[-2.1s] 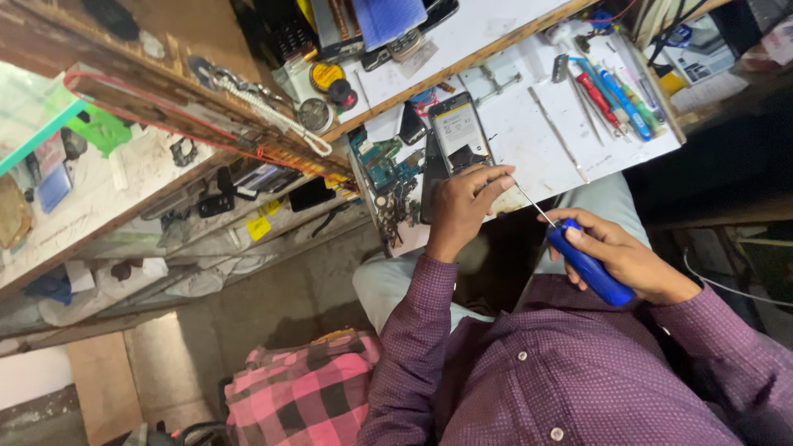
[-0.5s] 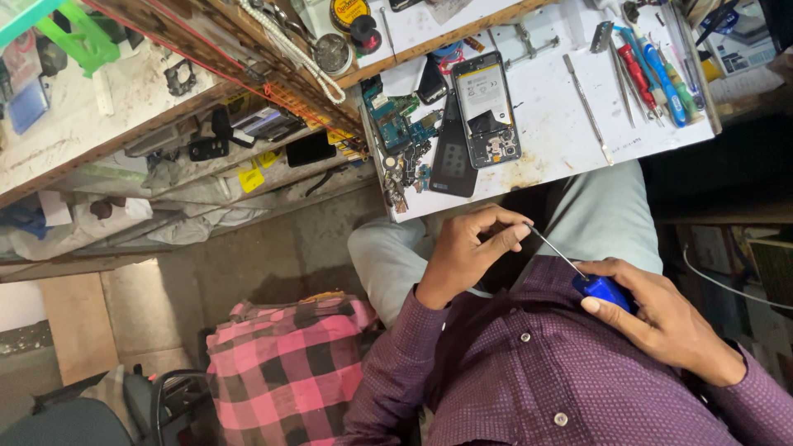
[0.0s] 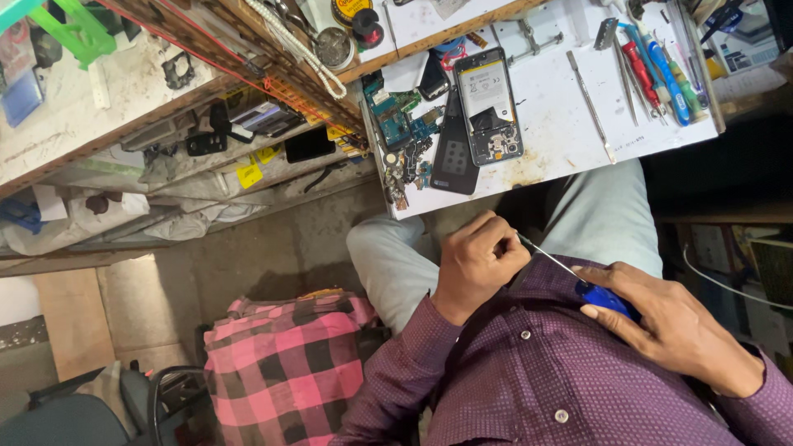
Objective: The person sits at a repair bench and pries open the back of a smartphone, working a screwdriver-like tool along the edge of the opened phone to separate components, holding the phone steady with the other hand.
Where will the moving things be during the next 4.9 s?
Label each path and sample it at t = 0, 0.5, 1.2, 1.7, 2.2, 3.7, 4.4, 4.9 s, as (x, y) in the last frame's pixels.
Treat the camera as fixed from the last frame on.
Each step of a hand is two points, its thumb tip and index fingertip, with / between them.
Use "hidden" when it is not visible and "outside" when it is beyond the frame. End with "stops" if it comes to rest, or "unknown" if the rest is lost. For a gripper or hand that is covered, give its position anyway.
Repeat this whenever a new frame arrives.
blue-handled screwdriver-like tool: (600, 295) (589, 313) (587, 284) (577, 284) (585, 299) (548, 169) (599, 152) (614, 187)
opened smartphone with exposed battery: (488, 107) (488, 107) (488, 107) (488, 107) (488, 107) (487, 108) (513, 160) (529, 180)
left hand: (512, 236)/(502, 243) (460, 238)/(452, 242) (469, 244)/(473, 229) (491, 242)/(488, 233) (406, 224)/(402, 231) (487, 113)/(469, 127) (492, 176)/(488, 162) (497, 180)/(494, 163)
right hand: (582, 313)/(574, 270) (584, 335)/(561, 290) (578, 309)/(567, 268) (559, 305)/(553, 256) (570, 322)/(563, 274) (528, 157)/(535, 137) (574, 137)/(588, 118) (582, 185)/(598, 153)

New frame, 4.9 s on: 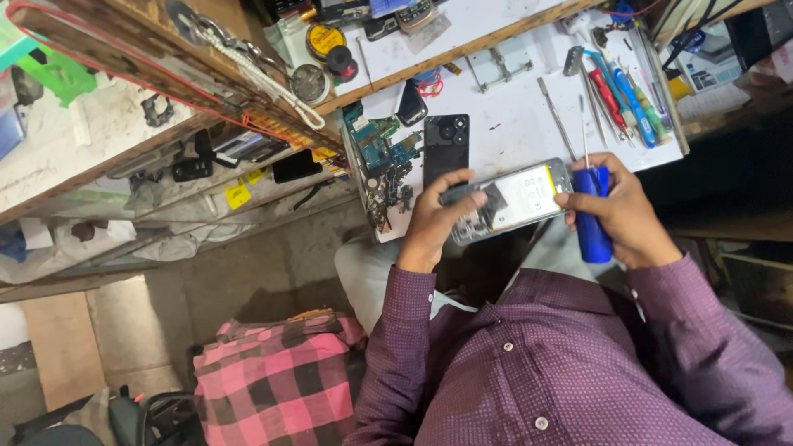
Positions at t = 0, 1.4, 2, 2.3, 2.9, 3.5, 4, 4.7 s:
blue-handled screwdriver-like tool: (591, 203) (581, 244) (564, 235) (562, 233) (568, 233) (563, 231) (541, 226) (533, 223)
opened smartphone with exposed battery: (507, 201) (475, 209) (476, 208) (475, 207) (474, 207) (476, 210) (488, 211) (491, 214)
left hand: (478, 199)/(475, 182) (482, 210)/(482, 154) (480, 210)/(479, 156) (481, 209)/(480, 155) (480, 209)/(478, 155) (479, 210)/(474, 155) (491, 208)/(464, 166) (492, 210)/(465, 172)
right hand: (560, 202)/(574, 170) (574, 253)/(583, 241) (551, 240)/(567, 222) (547, 239)/(565, 221) (559, 232)/(572, 219) (549, 236)/(566, 220) (530, 228)/(545, 225) (523, 224)/(536, 216)

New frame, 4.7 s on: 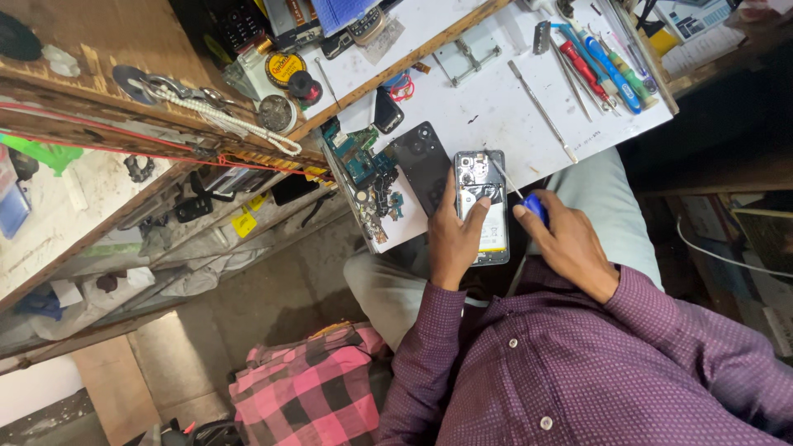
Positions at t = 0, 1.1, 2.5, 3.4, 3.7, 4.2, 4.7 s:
blue-handled screwdriver-like tool: (532, 207) (543, 187) (557, 209) (542, 208) (543, 208) (552, 212) (550, 216)
opened smartphone with exposed battery: (482, 207) (465, 186) (504, 205) stops
left hand: (487, 200)/(454, 166) (467, 176)/(451, 143) (508, 200)/(470, 168) stops
right hand: (520, 210)/(534, 198) (531, 185)/(536, 188) (543, 212)/(554, 203) (528, 214)/(541, 194) (530, 214)/(543, 195) (540, 218)/(554, 201) (536, 223)/(550, 204)

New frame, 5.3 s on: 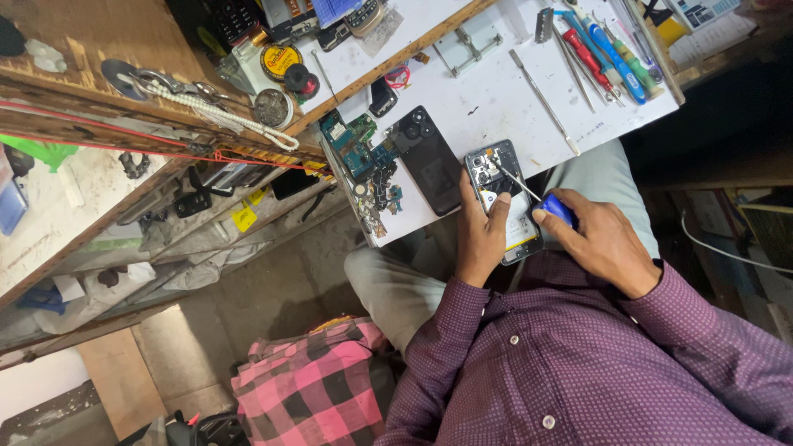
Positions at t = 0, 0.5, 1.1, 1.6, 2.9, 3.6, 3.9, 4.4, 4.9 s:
blue-handled screwdriver-like tool: (554, 209) (554, 209) (590, 170) (607, 182) (576, 225) (557, 205) (558, 202) (586, 213) (563, 164)
opened smartphone with exposed battery: (503, 202) (502, 202) (512, 209) (512, 178) (474, 142) (475, 145) stops
left hand: (507, 196)/(471, 162) (506, 197)/(471, 163) (515, 203)/(490, 166) (445, 196)/(457, 169) (485, 150)/(449, 130) (486, 154)/(449, 133) (485, 155)/(448, 133) (491, 157)/(451, 138) (506, 164)/(454, 139)
right hand: (540, 216)/(553, 197) (541, 216)/(554, 197) (558, 183)/(577, 162) (572, 178)/(592, 156) (565, 231)/(573, 212) (544, 210)/(551, 197) (546, 207)/(551, 197) (560, 206)/(569, 197) (529, 166)/(547, 144)

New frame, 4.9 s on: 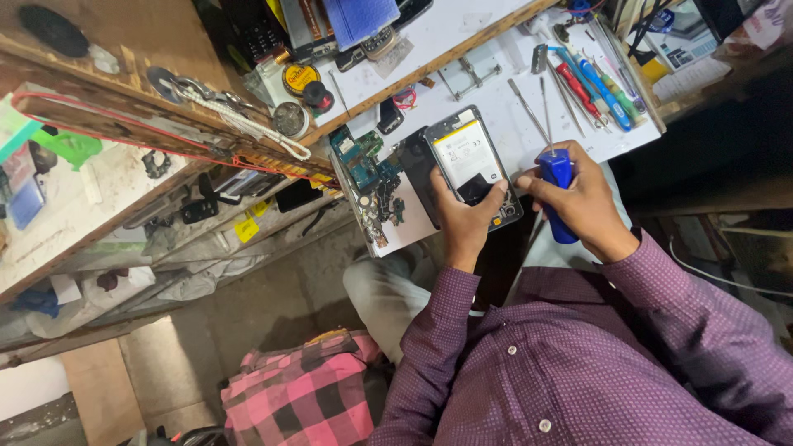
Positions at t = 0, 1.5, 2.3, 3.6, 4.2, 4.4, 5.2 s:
blue-handled screwdriver-like tool: (556, 185) (560, 205) (537, 227) (524, 215) stops
opened smartphone with exposed battery: (473, 168) (457, 171) (456, 176) stops
left hand: (504, 184)/(455, 158) (486, 188)/(449, 164) (482, 190)/(454, 171) stops
right hand: (525, 186)/(542, 166) (544, 191)/(535, 183) (522, 232)/(531, 218) (511, 216)/(512, 210) (508, 207)/(509, 211) stops

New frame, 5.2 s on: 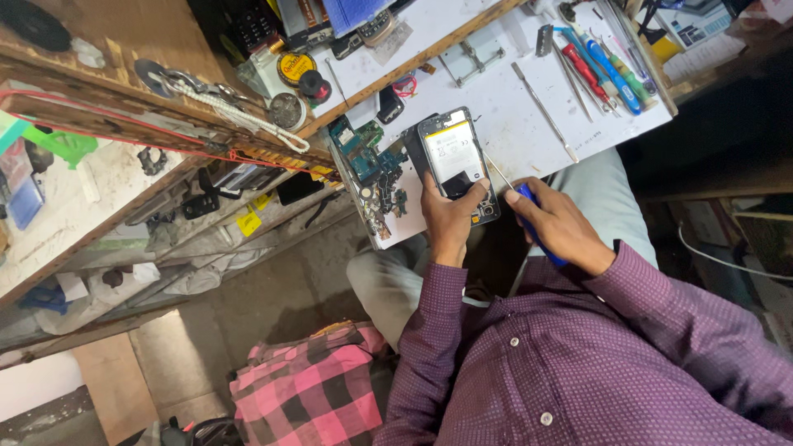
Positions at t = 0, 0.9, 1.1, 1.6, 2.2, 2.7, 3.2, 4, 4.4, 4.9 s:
blue-handled screwdriver-like tool: (527, 203) (524, 191) (527, 197) (523, 188) (533, 186) (528, 184) (526, 181) (553, 219) (537, 223) (520, 218)
right hand: (510, 194)/(510, 198) (509, 183)/(507, 188) (512, 184)/(509, 190) (507, 182)/(511, 181) (504, 189)/(511, 166) (498, 186)/(506, 162) (497, 189)/(509, 159) (541, 223)/(539, 210) (523, 227)/(527, 212) (506, 218)/(510, 209)

